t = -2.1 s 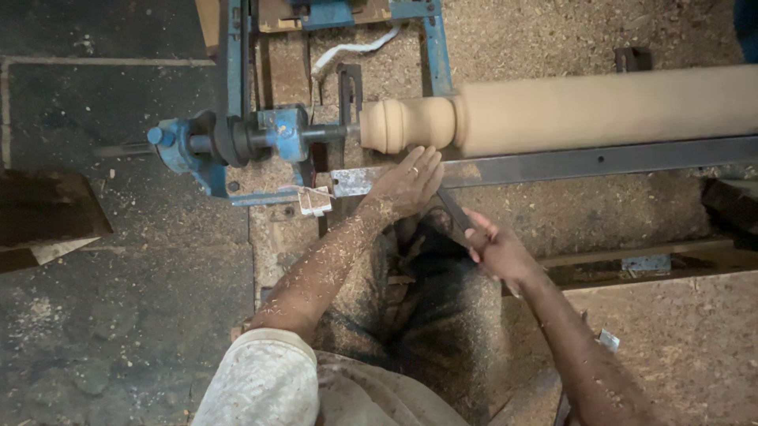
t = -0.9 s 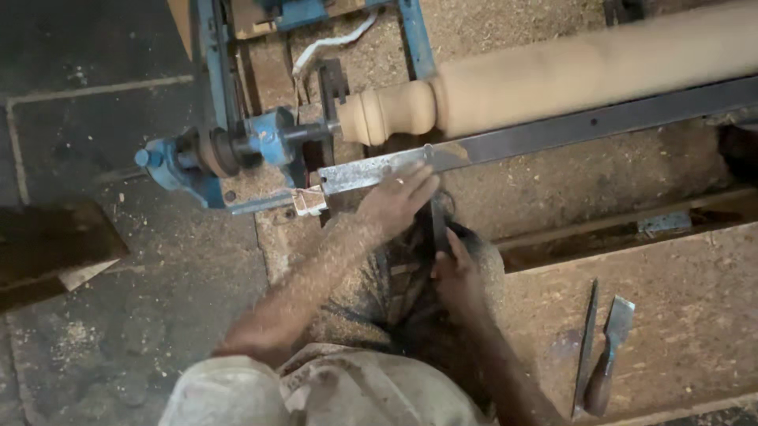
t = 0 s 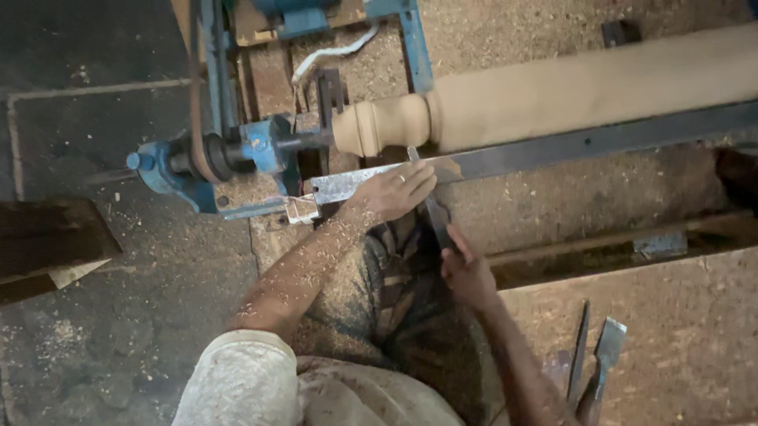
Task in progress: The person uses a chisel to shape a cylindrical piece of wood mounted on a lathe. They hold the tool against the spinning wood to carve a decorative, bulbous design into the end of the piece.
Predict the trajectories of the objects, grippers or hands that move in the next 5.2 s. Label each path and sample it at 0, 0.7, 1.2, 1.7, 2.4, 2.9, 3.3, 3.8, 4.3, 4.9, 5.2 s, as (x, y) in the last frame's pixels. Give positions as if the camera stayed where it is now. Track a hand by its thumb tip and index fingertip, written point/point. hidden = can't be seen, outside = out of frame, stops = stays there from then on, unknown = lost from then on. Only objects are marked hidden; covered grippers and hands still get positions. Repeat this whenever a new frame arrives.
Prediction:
long flat metal chisel: (436, 218) (424, 218) (430, 215) (439, 213) (416, 218) (422, 214) (424, 216) (427, 216) (434, 212) (439, 208) (443, 204)
left hand: (414, 193)/(431, 174) (412, 192)/(433, 173) (420, 186)/(427, 172) (417, 185)/(425, 170) (410, 193)/(426, 175) (407, 189)/(420, 170) (409, 181)/(416, 168) (411, 189)/(419, 168) (411, 188)/(420, 166) stops
right hand: (445, 252)/(448, 229) (420, 252)/(427, 228) (437, 252)/(442, 227) (450, 250)/(448, 220) (415, 254)/(423, 231) (426, 251)/(433, 226) (430, 249)/(434, 224) (432, 247)/(435, 221) (442, 243)/(440, 216) (452, 230)/(449, 207) (460, 226)/(452, 201)

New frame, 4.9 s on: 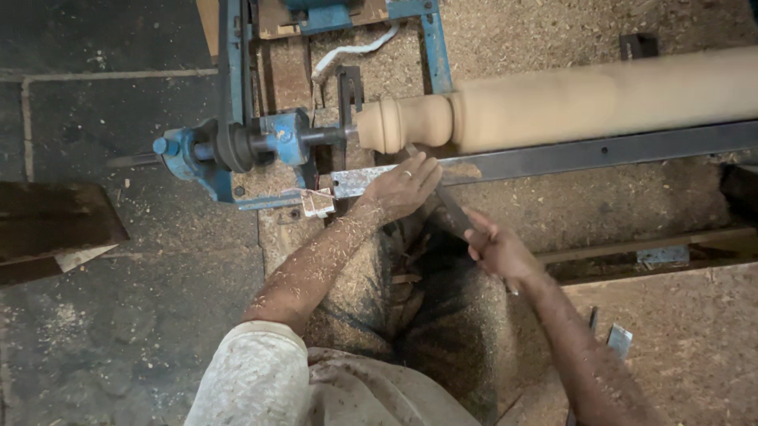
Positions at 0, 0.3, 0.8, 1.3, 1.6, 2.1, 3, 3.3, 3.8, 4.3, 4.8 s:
long flat metal chisel: (455, 212) (460, 208) (459, 206) (453, 208) (448, 211) (436, 219) (400, 229) (402, 230) (407, 228) (395, 238) (406, 229)
left hand: (424, 190)/(435, 166) (431, 192)/(436, 164) (418, 192)/(434, 170) (418, 191)/(433, 169) (420, 191)/(431, 169) (426, 194)/(430, 172) (391, 203)/(407, 181) (389, 209)/(406, 184) (386, 208)/(403, 182) (389, 200)/(409, 183) (390, 202)/(405, 181)
right hand: (468, 234)/(464, 211) (475, 230)/(467, 206) (477, 231)/(470, 206) (466, 232)/(463, 207) (462, 237)/(459, 213) (444, 248)/(449, 226) (400, 261)/(411, 238) (401, 262)/(410, 238) (411, 261)/(417, 236) (389, 264)/(401, 240) (407, 260)/(415, 236)

